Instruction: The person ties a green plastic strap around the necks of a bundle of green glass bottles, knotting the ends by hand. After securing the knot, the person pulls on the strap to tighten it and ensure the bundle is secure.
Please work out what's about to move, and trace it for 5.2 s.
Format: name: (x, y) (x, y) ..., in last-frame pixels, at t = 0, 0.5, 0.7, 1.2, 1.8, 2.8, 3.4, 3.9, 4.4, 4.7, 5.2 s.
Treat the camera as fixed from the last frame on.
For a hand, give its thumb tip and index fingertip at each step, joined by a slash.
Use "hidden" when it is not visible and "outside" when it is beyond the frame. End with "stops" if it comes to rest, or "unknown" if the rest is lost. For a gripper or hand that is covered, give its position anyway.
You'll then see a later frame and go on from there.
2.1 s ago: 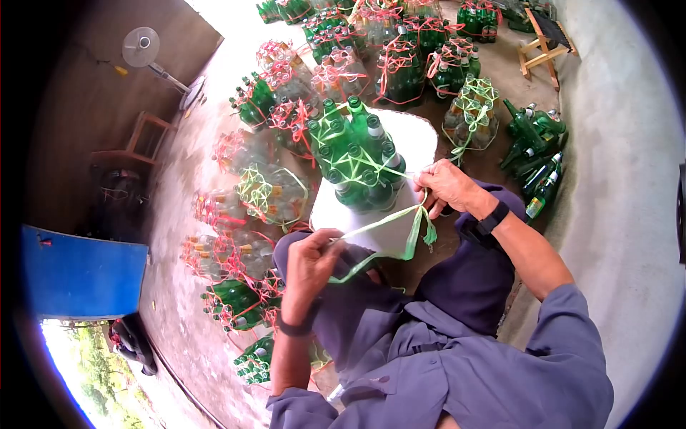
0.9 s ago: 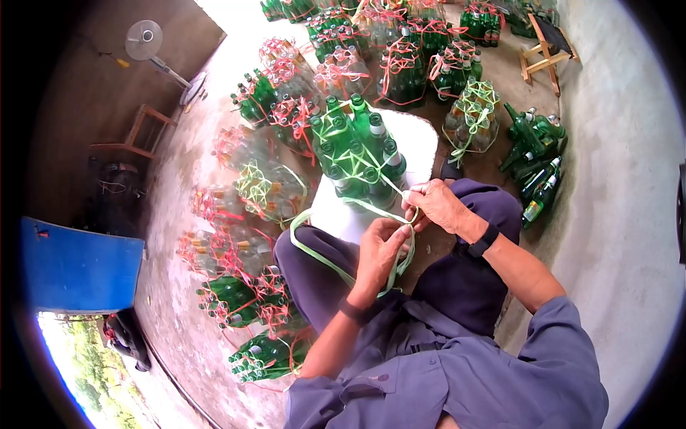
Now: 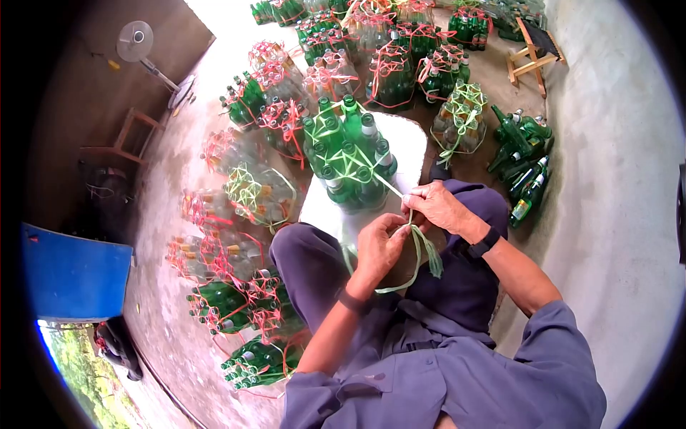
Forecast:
left hand: (408, 225)/(402, 219) (401, 222)/(403, 222) (399, 224)/(402, 225) (404, 230)/(398, 218) (400, 226)/(404, 228) (399, 229)/(404, 234) (404, 233)/(408, 239) (410, 233)/(409, 227) (392, 222)/(403, 226) (392, 224)/(403, 232) (404, 239)/(404, 225)
right hand: (406, 195)/(407, 210) (408, 223)/(405, 226) (410, 225)/(406, 228) (409, 218)/(408, 222) (410, 223)/(409, 224) (453, 198)/(458, 180) (413, 228)/(408, 225) (408, 228)/(407, 227) (410, 226)/(407, 227) stops

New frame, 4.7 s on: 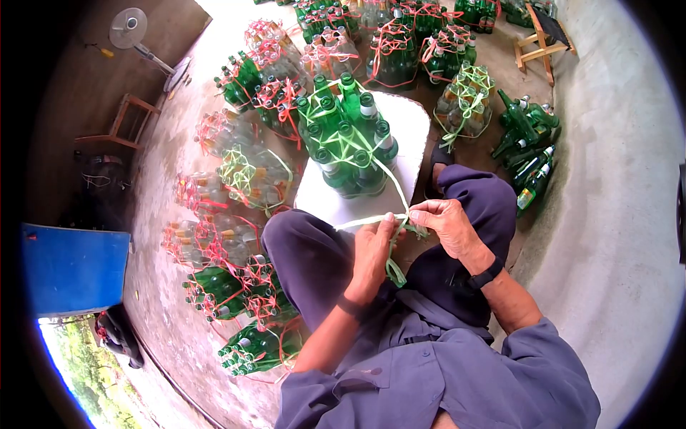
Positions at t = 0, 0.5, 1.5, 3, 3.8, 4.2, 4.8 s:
green plastic strap: (406, 216) (404, 214) (399, 199) (386, 184) (391, 207) stops
left hand: (391, 214)/(402, 222) (403, 231)/(404, 216) (394, 207)/(397, 201) (357, 202)/(358, 202) (385, 208)/(385, 204) (385, 210)/(387, 204) (383, 212)/(378, 205)
right hand: (413, 212)/(408, 212) (410, 211)/(406, 211) (399, 189)/(404, 199) (435, 149)/(420, 161) (399, 208)/(394, 203) (398, 211)/(394, 207) (397, 205)/(396, 203)

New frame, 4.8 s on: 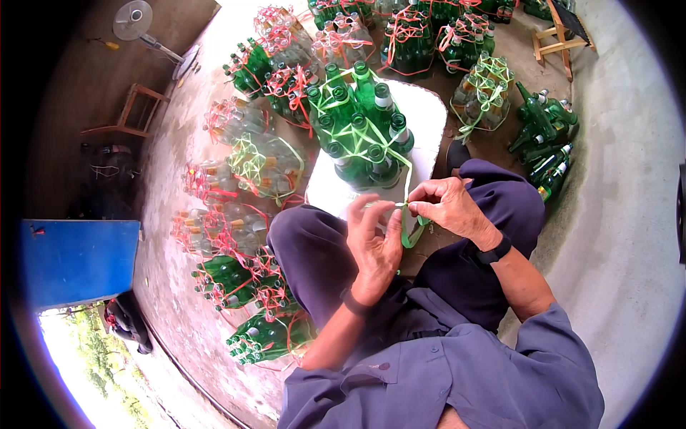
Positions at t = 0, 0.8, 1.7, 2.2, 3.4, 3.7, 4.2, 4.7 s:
left hand: (397, 212)/(392, 205) (395, 201)/(398, 200) (397, 208)/(400, 207) (396, 203)/(398, 210) (395, 199)/(400, 204) (392, 211)/(398, 217) (402, 207)/(400, 196) (402, 207)/(403, 200)
right hand: (412, 205)/(411, 202) (410, 207)/(407, 204) (407, 208)/(410, 214) (411, 195)/(415, 188) (408, 208)/(408, 200) (411, 201)/(412, 197) (410, 202)/(411, 199) (413, 202)/(413, 210)

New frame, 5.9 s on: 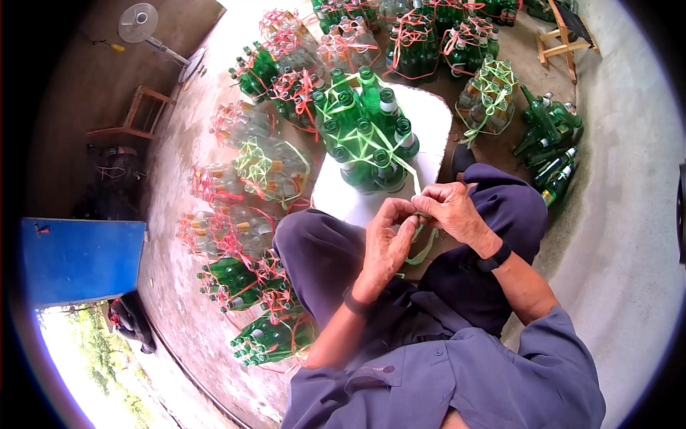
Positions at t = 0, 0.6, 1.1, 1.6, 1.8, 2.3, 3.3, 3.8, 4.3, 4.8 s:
green plastic strap: (418, 214) (421, 217) (422, 215) (420, 196) (420, 192) (421, 193) (413, 210) (407, 213) (410, 212) (413, 203)
left hand: (415, 215)/(413, 205) (419, 218)/(415, 210) (417, 217)/(416, 211) (420, 214)/(414, 209) (423, 215)/(412, 209) (421, 213)/(412, 207) (398, 219)/(398, 210) (395, 216)/(394, 207) (399, 213)/(395, 204) (387, 214)/(361, 195)
right hand: (414, 195)/(418, 211) (413, 197)/(421, 215) (414, 194)/(419, 211) (415, 194)/(417, 209) (417, 192)/(421, 207) (416, 191)/(421, 209) (415, 192)/(417, 205) (411, 214)/(410, 215) (410, 217)/(404, 216) (413, 201)/(410, 204)

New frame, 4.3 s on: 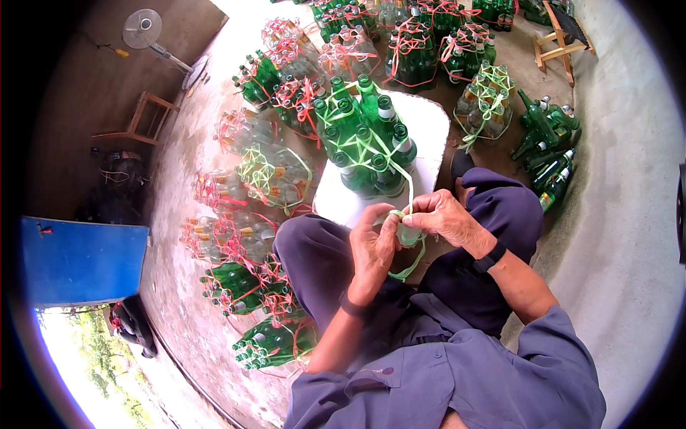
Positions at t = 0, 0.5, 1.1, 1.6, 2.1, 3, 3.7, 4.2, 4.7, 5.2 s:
green plastic strap: (407, 213) (410, 205) (404, 206) (398, 209) (398, 215) (402, 214) (404, 209) (409, 195) (404, 207) (409, 191)
left hand: (396, 214)/(393, 206) (384, 215)/(359, 198) (403, 212)/(409, 204) (391, 209)/(400, 205) (386, 207)/(400, 209) (397, 213)/(393, 205) (385, 208)/(374, 192) (399, 214)/(405, 190) (402, 227)/(399, 220) (404, 210)/(399, 197)
right hand: (407, 218)/(401, 217) (410, 203)/(407, 206) (406, 206)/(404, 213) (405, 210)/(404, 216) (409, 209)/(405, 216) (415, 212)/(403, 205) (414, 208)/(411, 203) stops

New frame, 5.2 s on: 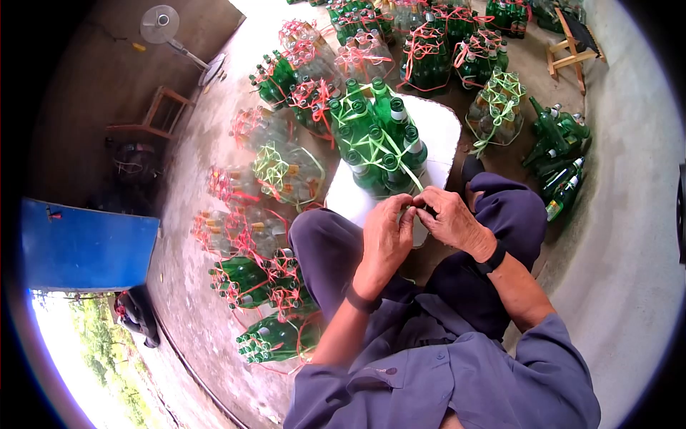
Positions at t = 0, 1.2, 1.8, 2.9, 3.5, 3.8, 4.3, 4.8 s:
green plastic strap: (418, 190) (415, 215) (409, 213) (417, 216) stops
left hand: (412, 208)/(408, 195) (412, 217)/(411, 207) (408, 213)/(407, 206) (410, 217)/(414, 210) stops
right hand: (418, 209)/(419, 201) (420, 212)/(416, 200) (414, 226)/(412, 206) (421, 214)/(420, 218) (422, 213)/(422, 217) (421, 216)/(421, 218) (422, 215)/(421, 215) (421, 213)/(419, 209)

